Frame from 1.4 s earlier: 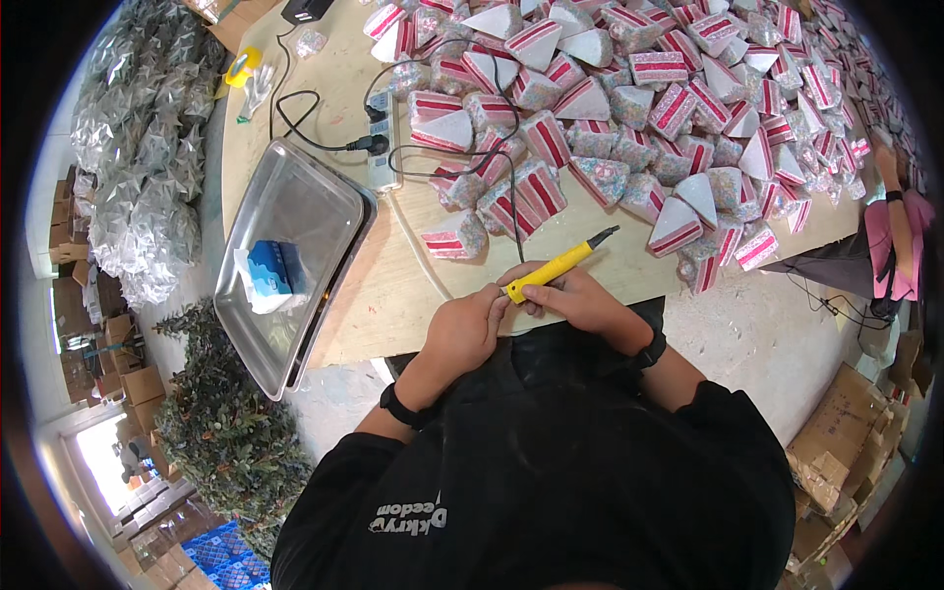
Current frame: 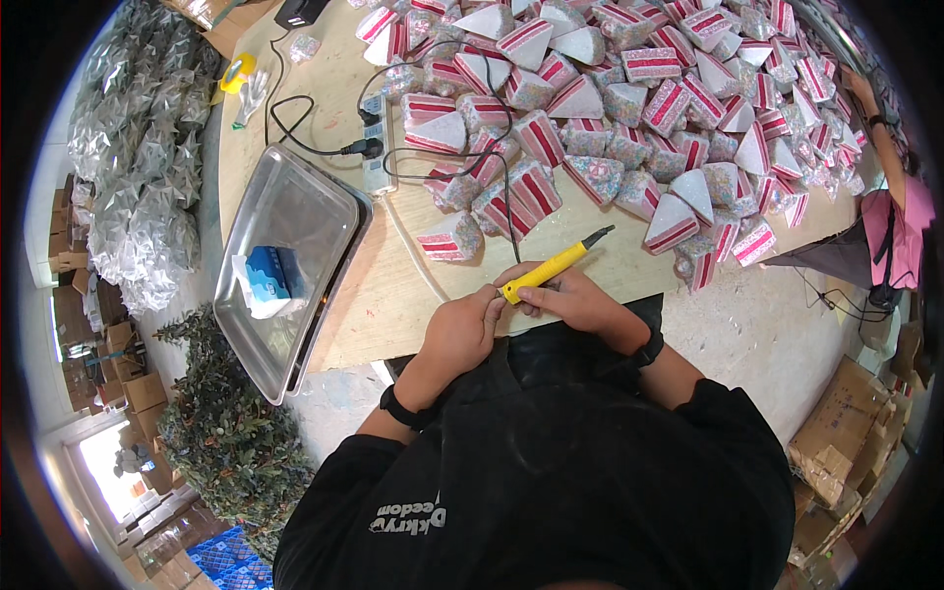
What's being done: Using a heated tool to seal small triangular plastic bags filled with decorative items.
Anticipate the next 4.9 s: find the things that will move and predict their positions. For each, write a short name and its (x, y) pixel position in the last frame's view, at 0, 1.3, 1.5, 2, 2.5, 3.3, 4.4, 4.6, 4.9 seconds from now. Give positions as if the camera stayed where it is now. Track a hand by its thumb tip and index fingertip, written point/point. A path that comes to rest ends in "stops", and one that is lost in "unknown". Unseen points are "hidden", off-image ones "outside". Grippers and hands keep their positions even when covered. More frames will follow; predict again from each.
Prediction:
yellow soldering iron: (524, 286) (524, 287) (525, 287) (516, 290) (506, 285) (507, 289) (560, 249) stops
right hand: (518, 293)/(503, 284) (520, 294)/(503, 285) (522, 294)/(504, 285) (519, 296)/(502, 280) (521, 293)/(506, 280) (522, 295)/(507, 284) (577, 236)/(550, 240) stops

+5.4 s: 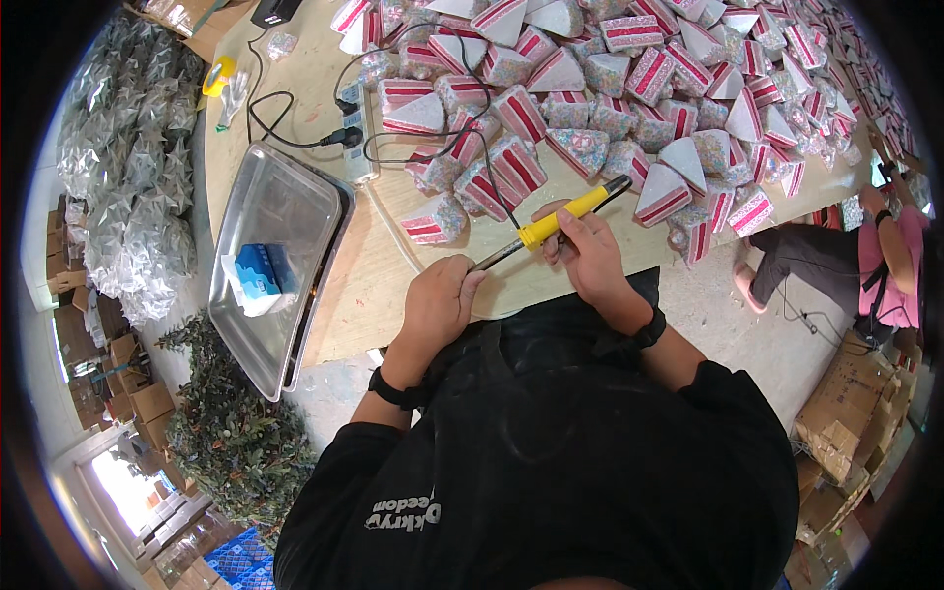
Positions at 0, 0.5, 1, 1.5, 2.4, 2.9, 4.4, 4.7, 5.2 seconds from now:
yellow soldering iron: (549, 226) (549, 221) (538, 211) (531, 208) (559, 226) (563, 221) stops
left hand: (483, 274)/(470, 273) (493, 272)/(494, 308) (513, 279)/(519, 302) (509, 280)/(511, 301) (483, 275)/(471, 260) (478, 272)/(470, 261) (477, 270)/(473, 264) (478, 270)/(474, 263) (482, 276)/(477, 265)
right hand: (565, 212)/(537, 219) (547, 222)/(526, 226) (522, 240)/(516, 239) (514, 244)/(514, 240) (538, 239)/(525, 231) (546, 232)/(532, 229) (557, 221)/(541, 219) stops

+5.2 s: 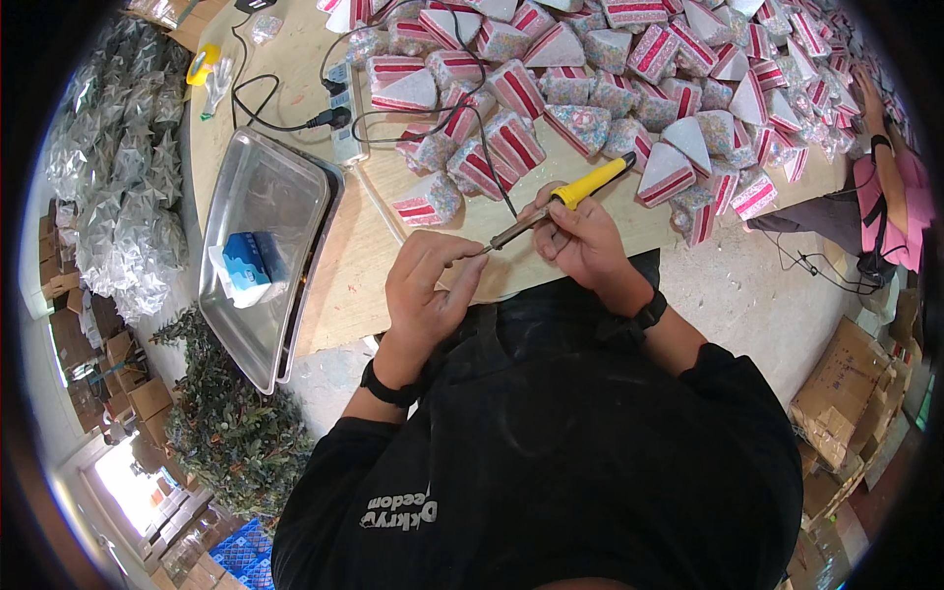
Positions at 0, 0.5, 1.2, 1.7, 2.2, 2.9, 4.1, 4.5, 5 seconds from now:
right hand: (559, 203)/(543, 200) (559, 210)/(543, 205) (552, 210)/(541, 206) (546, 210)/(540, 209) (544, 217)/(538, 213) (551, 202)/(538, 202) (559, 195)/(548, 192) stops

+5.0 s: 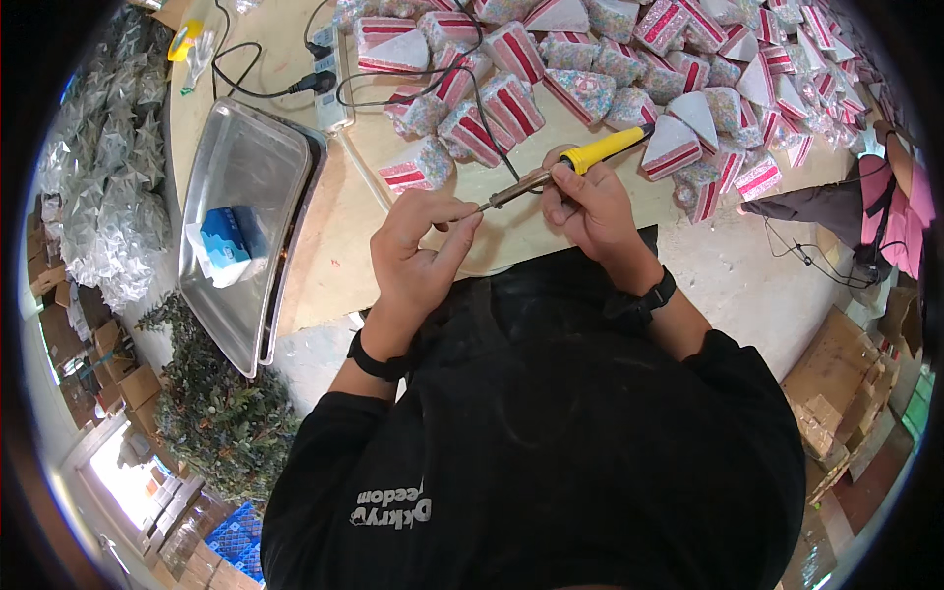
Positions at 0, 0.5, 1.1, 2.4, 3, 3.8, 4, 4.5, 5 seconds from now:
yellow soldering iron: (578, 159) (579, 164) (574, 166) (573, 163) (590, 179) (508, 203) (490, 235) (513, 259) (514, 255)
left hand: (473, 220)/(468, 209) (483, 228)/(478, 222) (476, 234)/(472, 227) (473, 227)/(467, 218) (473, 236)/(466, 231) (484, 216)/(485, 185) (486, 207)/(500, 181) (511, 203)/(532, 212) (516, 201)/(522, 216)
right hand: (562, 166)/(544, 166) (570, 170)/(553, 172) (564, 172)/(547, 175) (558, 168)/(547, 173) (567, 171)/(579, 204) (536, 199)/(557, 252) (562, 202)/(560, 194) (561, 222)/(557, 205) (564, 216)/(559, 203)

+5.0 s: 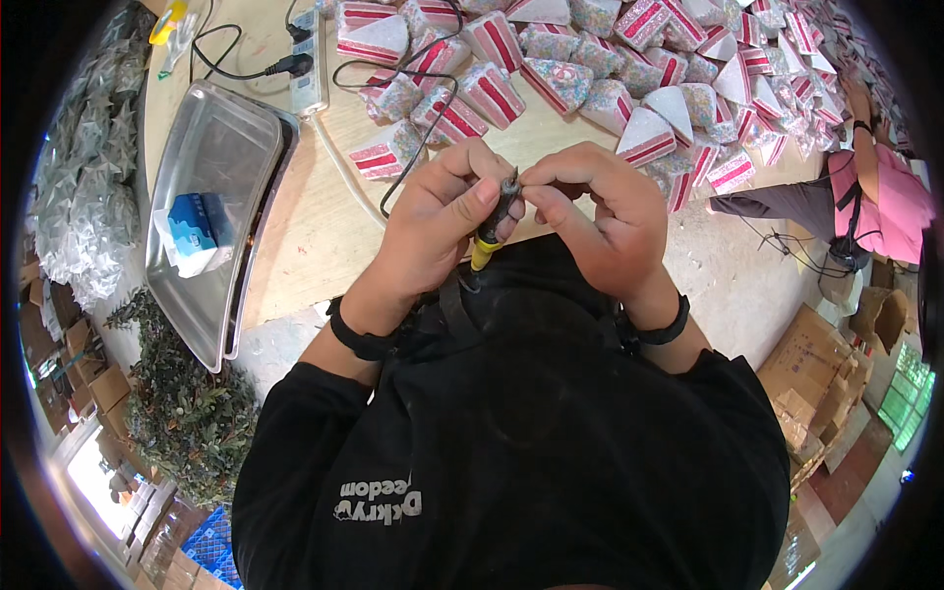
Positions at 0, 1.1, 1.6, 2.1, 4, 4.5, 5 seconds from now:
yellow soldering iron: (488, 233) (492, 244) (491, 249) (498, 248) (515, 213) (474, 217) (446, 205)
left hand: (493, 177)/(497, 194) (507, 191)/(503, 209) (509, 202)/(503, 217) (510, 215)/(505, 226) (406, 177)/(417, 169) (366, 142)/(382, 197) (337, 140)/(352, 192)
right hand: (540, 195)/(536, 182) (547, 201)/(546, 195) (546, 209)/(543, 207) (544, 224)/(543, 218) (521, 237)/(517, 210) (495, 247)/(490, 210) (497, 239)/(493, 213)

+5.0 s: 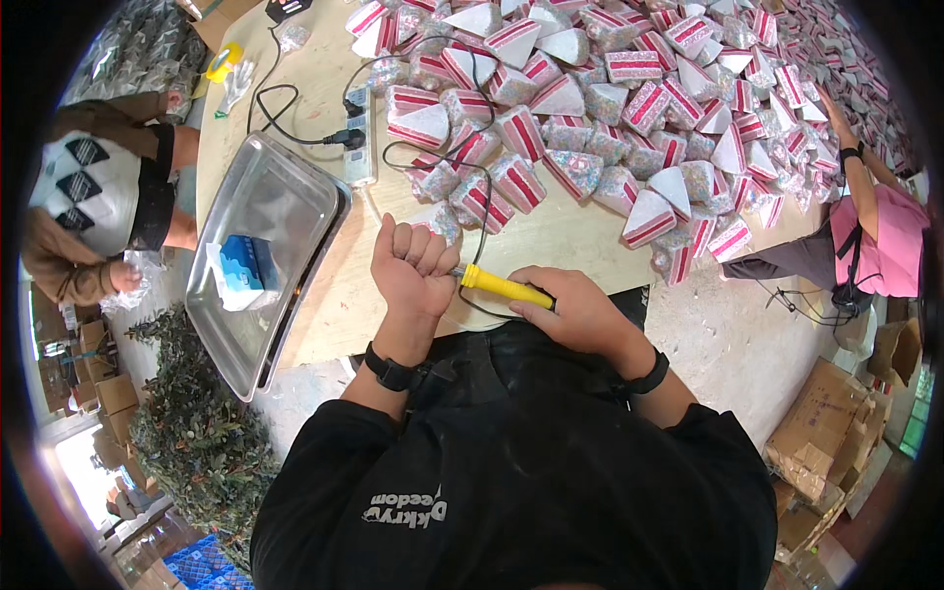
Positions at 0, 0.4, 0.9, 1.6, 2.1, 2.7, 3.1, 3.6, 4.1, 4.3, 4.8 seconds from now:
yellow soldering iron: (476, 277) (473, 280) (475, 281) (460, 282) (462, 283) (462, 282) (461, 283) (438, 256) (467, 205) (508, 194) (478, 184)
right hand: (518, 309)/(516, 286) (514, 310)/(511, 289) (514, 313)/(512, 292) (504, 324)/(498, 302) (503, 325)/(497, 301) (504, 323)/(499, 301) (502, 324)/(499, 302) (526, 298)/(526, 286) (617, 209)/(607, 214) (667, 155)/(650, 151) (602, 163)/(601, 166)

